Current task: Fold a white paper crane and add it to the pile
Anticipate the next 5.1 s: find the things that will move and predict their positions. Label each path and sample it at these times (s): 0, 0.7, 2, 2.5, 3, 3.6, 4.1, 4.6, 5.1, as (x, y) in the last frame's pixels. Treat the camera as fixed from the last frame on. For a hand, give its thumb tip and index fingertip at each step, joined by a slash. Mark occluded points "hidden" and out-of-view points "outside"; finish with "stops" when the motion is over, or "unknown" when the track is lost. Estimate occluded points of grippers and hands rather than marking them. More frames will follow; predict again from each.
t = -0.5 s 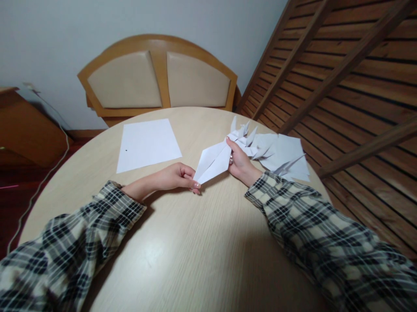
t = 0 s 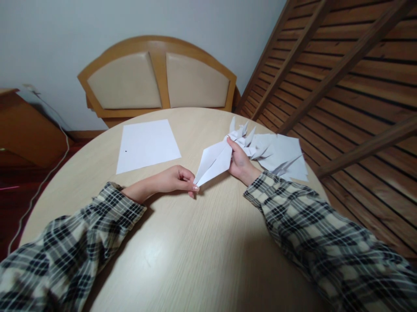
partly folded white paper crane: (214, 162) (217, 165) (194, 159) (196, 162) (196, 165) (195, 163) (195, 161) (194, 161) (191, 160)
left hand: (198, 191)/(196, 195) (209, 200)/(205, 207) (192, 149)/(194, 159) (194, 152)/(196, 161) (196, 154)/(201, 169) (198, 157)/(200, 163) (197, 157)/(200, 162) (196, 156)/(199, 161) (194, 154)/(196, 157)
right hand: (225, 137)/(223, 144) (220, 138)/(219, 146) (204, 142)/(201, 158) (195, 153)/(194, 162) (198, 151)/(200, 167) (199, 151)/(200, 165) (210, 142)/(208, 164) (201, 149)/(201, 162) (201, 150)/(201, 162)

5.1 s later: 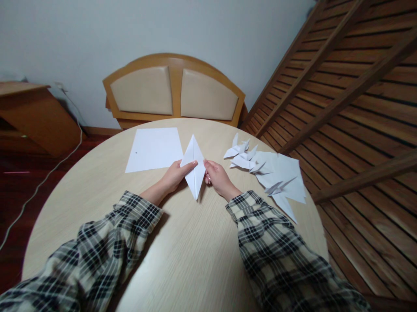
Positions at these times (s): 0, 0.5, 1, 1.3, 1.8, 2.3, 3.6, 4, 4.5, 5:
partly folded white paper crane: (194, 168) (198, 175) (198, 177) (198, 181) (196, 188) (198, 193) (195, 202) (195, 201) (201, 185) (199, 174)
left hand: (197, 163)/(199, 166) (201, 172)/(202, 174) (199, 166)/(200, 173) (198, 164)/(198, 173) (201, 169)/(201, 177) (201, 167)/(200, 177) (202, 173)/(204, 182) (203, 175)/(203, 184) (203, 176)/(200, 185) (199, 165)/(197, 173)
right hand: (204, 160)/(203, 171) (201, 163)/(201, 172) (200, 164)/(200, 171) (197, 168)/(197, 174) (201, 163)/(200, 173) (198, 169)/(198, 176) (199, 165)/(203, 175) (200, 164)/(204, 174) (211, 155)/(214, 162) (203, 159)/(201, 165)

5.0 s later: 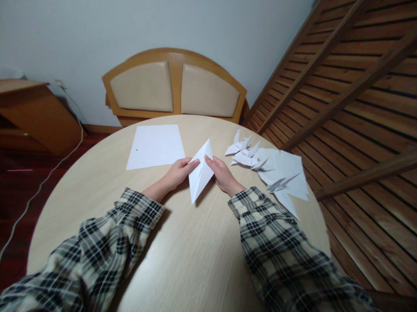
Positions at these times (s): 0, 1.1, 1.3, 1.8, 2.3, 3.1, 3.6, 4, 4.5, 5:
partly folded white paper crane: (201, 171) (202, 157) (200, 154) (200, 152) (198, 150) (203, 147) (202, 146) (201, 147) (198, 147) (193, 148)
left hand: (200, 162)/(199, 170) (201, 163)/(196, 174) (199, 159)/(196, 172) (204, 167)/(199, 177) (203, 167)/(198, 178) (202, 167)/(198, 176) (202, 169)/(200, 176) (204, 172)/(205, 176) (205, 176)/(205, 178) (199, 171)/(199, 176)
right hand: (205, 156)/(203, 162) (206, 156)/(204, 166) (202, 160)/(203, 171) (201, 159)/(204, 171) (202, 159)/(203, 172) (206, 156)/(206, 169) (207, 155)/(206, 168) (207, 155)/(205, 169) (206, 156)/(204, 169) (202, 162)/(202, 171)

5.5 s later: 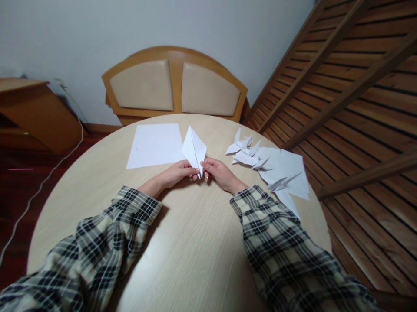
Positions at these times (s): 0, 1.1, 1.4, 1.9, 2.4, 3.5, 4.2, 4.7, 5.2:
partly folded white paper crane: (194, 150) (195, 146) (196, 146) (199, 143) (202, 140) (201, 141) (200, 143) stops
left hand: (200, 172)/(197, 176) (204, 171)/(202, 179) (204, 172)/(204, 177) (204, 173)/(206, 176) (205, 173)/(206, 173) (205, 170)/(205, 172) (204, 171)/(203, 174) stops

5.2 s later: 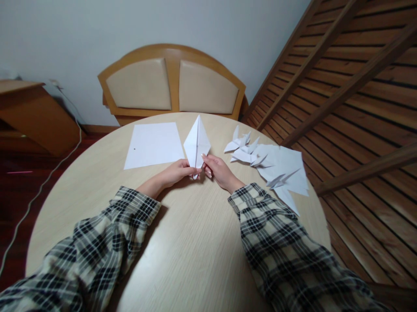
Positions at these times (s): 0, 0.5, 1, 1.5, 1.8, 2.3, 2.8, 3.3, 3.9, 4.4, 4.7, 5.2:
partly folded white paper crane: (197, 145) (195, 147) (194, 148) (194, 148) (195, 146) (200, 145) (200, 144) (201, 147) (207, 145) (208, 145) (209, 145) (198, 150)
right hand: (203, 155)/(204, 166) (200, 158)/(204, 168) (199, 158)/(202, 169) (196, 163)/(201, 170) (197, 162)/(201, 170) (201, 157)/(204, 165) (197, 162)/(200, 172) (205, 153)/(205, 166) (208, 150)/(212, 160) (208, 149)/(214, 160) (211, 147)/(214, 160) (199, 157)/(204, 169)

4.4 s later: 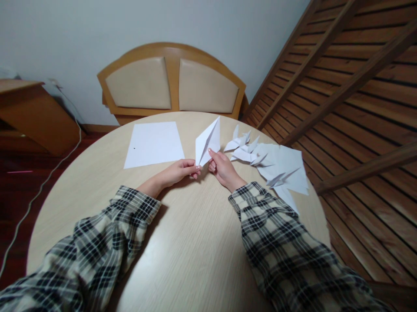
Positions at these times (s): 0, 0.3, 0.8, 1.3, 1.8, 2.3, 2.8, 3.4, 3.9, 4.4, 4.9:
partly folded white paper crane: (208, 144) (209, 144) (198, 149) (197, 148) (198, 151) (196, 154) (196, 155) (195, 155) (197, 154) (203, 150) (208, 147)
left hand: (201, 169)/(199, 174) (201, 166)/(197, 173) (202, 167)/(205, 170) (200, 167)/(201, 170) (200, 169)/(200, 171) (200, 166)/(201, 170) (204, 170)/(205, 166) (203, 168)/(203, 170) (203, 172)/(205, 171) (202, 175)/(203, 177) (203, 177)/(203, 182)
right hand: (208, 148)/(214, 159) (211, 146)/(214, 159) (199, 156)/(204, 168) (196, 161)/(200, 171) (200, 157)/(204, 167) (202, 154)/(205, 163) (200, 157)/(204, 166) (198, 158)/(201, 170) (200, 155)/(206, 166) (207, 150)/(212, 161) (211, 147)/(216, 160)

